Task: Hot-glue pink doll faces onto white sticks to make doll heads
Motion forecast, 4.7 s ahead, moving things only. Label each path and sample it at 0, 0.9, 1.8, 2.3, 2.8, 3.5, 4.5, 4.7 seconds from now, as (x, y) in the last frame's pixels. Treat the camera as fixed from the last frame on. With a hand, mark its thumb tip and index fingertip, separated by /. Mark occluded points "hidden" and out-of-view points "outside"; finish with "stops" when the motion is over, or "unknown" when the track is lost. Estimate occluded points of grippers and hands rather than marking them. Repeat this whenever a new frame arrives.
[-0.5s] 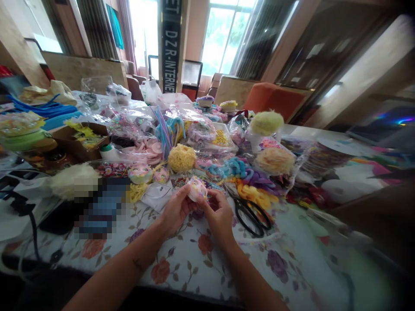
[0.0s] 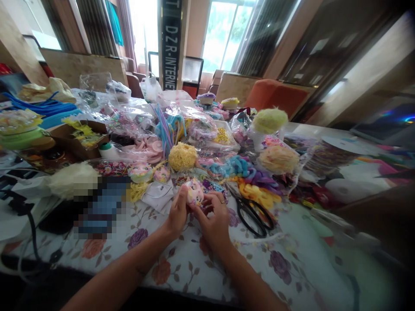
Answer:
pink doll head: (194, 192) (190, 194) (194, 190) (197, 189) (197, 188) (196, 189) (175, 174) (170, 170)
left hand: (184, 185)/(193, 187) (182, 181)/(191, 185) (191, 188)/(191, 181) (199, 194)/(196, 178) (200, 194)/(194, 176) (191, 187)/(192, 177) (177, 174)/(170, 162) (173, 171)/(164, 159)
right hand: (193, 202)/(200, 199) (192, 202)/(197, 196) (198, 199)/(198, 195) (201, 198)/(201, 198) (201, 197)/(200, 195) (198, 198)/(199, 197) (195, 204)/(197, 201) (192, 212)/(189, 209)

